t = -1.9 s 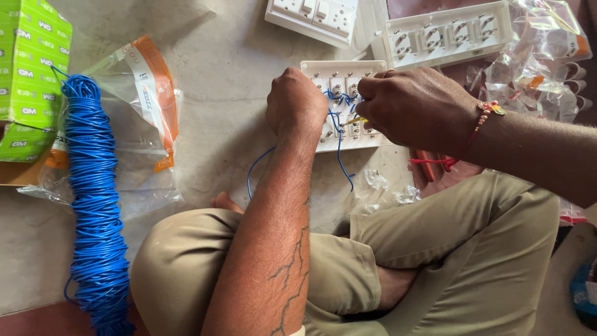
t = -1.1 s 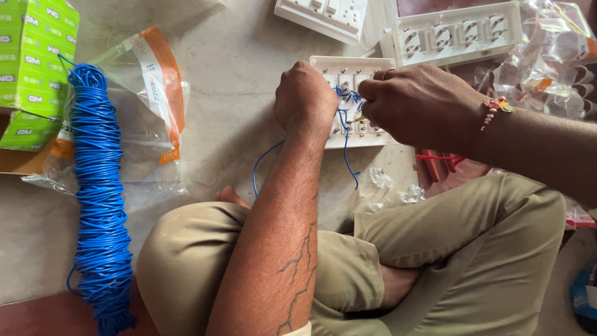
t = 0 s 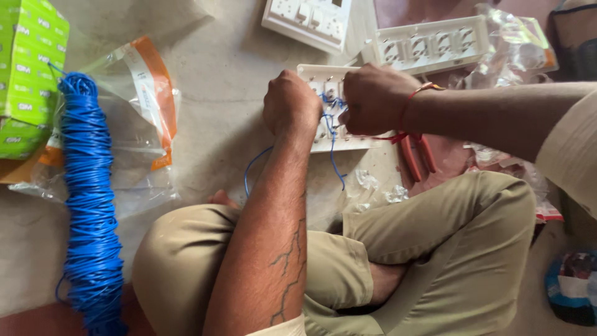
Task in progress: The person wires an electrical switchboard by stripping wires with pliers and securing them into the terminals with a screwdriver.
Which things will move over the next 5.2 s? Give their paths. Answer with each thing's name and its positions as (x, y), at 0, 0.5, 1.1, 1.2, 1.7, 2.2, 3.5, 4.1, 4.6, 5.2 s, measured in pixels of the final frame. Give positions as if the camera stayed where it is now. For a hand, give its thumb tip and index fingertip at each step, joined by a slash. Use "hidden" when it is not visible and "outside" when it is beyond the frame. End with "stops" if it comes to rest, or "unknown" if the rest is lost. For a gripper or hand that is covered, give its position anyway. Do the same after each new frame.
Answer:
white switchboard plate with blue wiring: (338, 107) (334, 103) (331, 106) (331, 108) (329, 104) (325, 107) (338, 106) (345, 107) (379, 93) (464, 57)
yellow screwdriver: hidden hidden (341, 124) (341, 125) (374, 117) (406, 109) (427, 137) stops
left hand: (301, 94)/(298, 92) (298, 88)/(298, 86) (296, 91)/(294, 89) (296, 91)/(293, 89) (296, 87)/(293, 83) (290, 91)/(284, 87) (311, 113)/(293, 106) (310, 107)/(289, 114) (371, 83)/(343, 73) (307, 105)/(289, 101)
right hand: (345, 120)/(366, 113) (365, 130)/(370, 127) (350, 133)/(365, 127) (355, 134)/(355, 115) (362, 128)/(371, 129) (391, 115)/(396, 104) (368, 118)/(370, 101) (367, 123)/(369, 100) (373, 138)/(381, 96) (450, 90)/(454, 83)

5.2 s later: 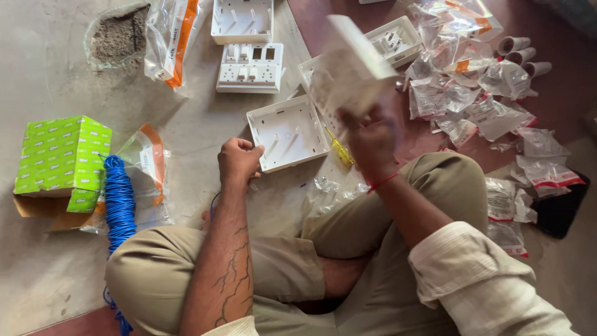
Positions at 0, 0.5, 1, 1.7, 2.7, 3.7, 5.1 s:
white switchboard plate with blue wiring: (350, 75) (284, 136) (287, 138) (279, 133) stops
red-handled pliers: (365, 152) (365, 152) (365, 152) (349, 140) (352, 122) (285, 127) (294, 102)
loose length of blue wire: (215, 197) (215, 197) (215, 197) (223, 193) hidden (186, 199) (186, 198)
left hand: (263, 146)/(252, 146) (261, 132)/(262, 139) (259, 140)/(256, 149) (229, 151)/(227, 146) (134, 88)/(139, 90) (272, 128)/(274, 131) (264, 124)/(265, 122)
right hand: (351, 104)/(356, 96) (298, 162)/(274, 142) (322, 135)/(330, 127) (348, 142)/(357, 134) (342, 136)/(338, 147) (301, 165)/(302, 159) (306, 145)/(299, 142)

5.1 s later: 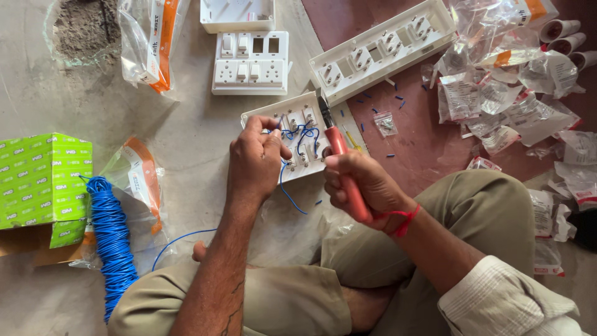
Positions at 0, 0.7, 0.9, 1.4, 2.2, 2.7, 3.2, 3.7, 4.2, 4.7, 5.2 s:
yellow screwdriver: (354, 145) (354, 145) (354, 145) (354, 145) (354, 145) (354, 145) (351, 152) (342, 141) (325, 146) (329, 155) (341, 140)
red-handled pliers: (339, 149) (316, 154) (315, 153) (319, 151) (345, 164) (380, 133) (373, 140) stops
loose length of blue wire: (188, 233) (196, 225) (197, 224) (191, 230) (213, 220) (203, 223) (187, 232) (184, 235) (190, 234) (194, 225) (195, 224)
left hand: (275, 131)/(276, 128) (278, 135)/(277, 131) (279, 135)/(278, 131) (277, 138)/(286, 136) (295, 136)/(277, 160) (285, 114)/(285, 124) (270, 118)/(271, 124) (279, 145)/(284, 147) (301, 149)/(303, 154) (297, 146)/(298, 148) (299, 149)/(300, 148)
right hand: (333, 163)/(322, 155) (314, 181)/(311, 178) (317, 179)/(321, 177) (323, 170)/(331, 164) (329, 167)/(321, 179) (376, 149)/(392, 143) (350, 156)/(356, 149) (318, 153)/(325, 138) (314, 148)/(318, 148) (320, 156)/(307, 138) (322, 144)/(316, 156)

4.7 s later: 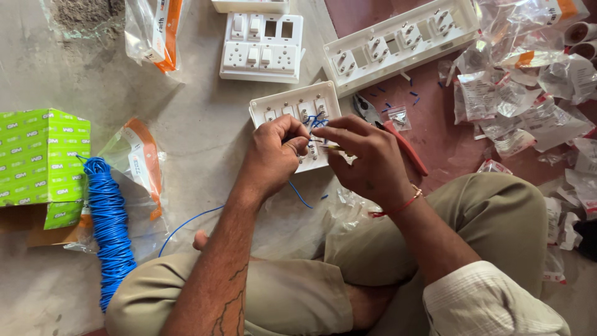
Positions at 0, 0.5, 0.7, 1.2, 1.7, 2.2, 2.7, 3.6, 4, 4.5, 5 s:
yellow screwdriver: (338, 148) (345, 134) (338, 150) (346, 139) (334, 133) (337, 132) (334, 138) (353, 125) (346, 129) (349, 148) (327, 151)
loose length of blue wire: (196, 217) (197, 216) (197, 216) (194, 218) (197, 215) (196, 215) (195, 217) (190, 220) (187, 220) (218, 213) (232, 219)
left hand: (305, 138)/(306, 140) (307, 141)/(308, 141) (303, 137)/(304, 138) (301, 136)/(303, 137) (303, 131)/(303, 132) (308, 135)/(309, 135) (311, 141)/(310, 143) (273, 140)/(272, 138) (269, 157)/(277, 147) (326, 146)/(323, 145) (330, 157)/(328, 166)
right hand: (330, 150)/(317, 130) (331, 137)/(324, 149) (332, 148)/(323, 132) (325, 140)/(322, 137) (324, 138)/(319, 138) (330, 134)/(321, 133) (322, 137)/(320, 137) (348, 117)/(349, 115) (348, 126)/(355, 119) (370, 134)/(374, 121) (349, 132)/(360, 119)

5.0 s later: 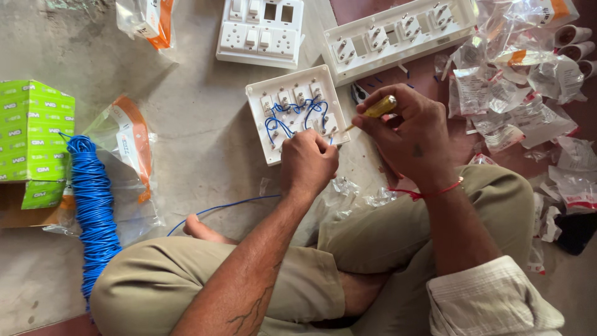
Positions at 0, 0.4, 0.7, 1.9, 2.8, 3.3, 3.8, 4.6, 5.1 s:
yellow screwdriver: (375, 110) (368, 109) (365, 112) (348, 119) (357, 120) (372, 106) (349, 129) (351, 128) (357, 121)
loose length of blue wire: (229, 204) (232, 207) (236, 209) (241, 211) (247, 211) stops
left hand: (331, 145)/(328, 155) (335, 145)/(331, 154) (334, 142)/(334, 152) (332, 143)/(335, 156) (338, 145)/(336, 155) (340, 145)/(337, 156) (340, 141)/(336, 154) (342, 145)/(339, 155) (345, 143)/(341, 155)
right hand: (356, 118)/(366, 106) (347, 115)/(368, 95) (344, 120)/(363, 100) (343, 124)/(349, 112) (348, 124)/(351, 107) (355, 109)/(357, 99) (338, 137)/(357, 137) (344, 135)/(349, 127) (351, 132)/(352, 124)

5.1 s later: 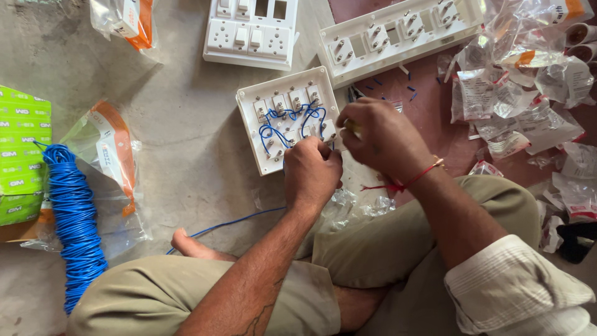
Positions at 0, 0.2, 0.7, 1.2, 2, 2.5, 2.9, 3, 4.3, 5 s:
yellow screwdriver: (349, 125) (357, 123) (356, 121) (361, 123) (348, 128) (380, 99) (364, 105) (364, 105) (360, 116) (342, 116)
left hand: (337, 148)/(334, 160) (340, 147)/(335, 160) (341, 145)/(334, 157) (344, 149)/(329, 131) (338, 149)/(329, 133) (340, 145)/(325, 136) (341, 146)/(331, 130) (341, 147)/(331, 130) (342, 140)/(333, 128) (337, 130)/(337, 130)
right hand: (343, 136)/(344, 128) (346, 133)/(350, 120) (345, 134)/(347, 120) (356, 136)/(356, 111) (342, 145)/(344, 130) (370, 108)/(384, 87) (352, 118)/(361, 76) (351, 120)/(359, 79) (354, 126)/(355, 108) (321, 123)/(346, 113)

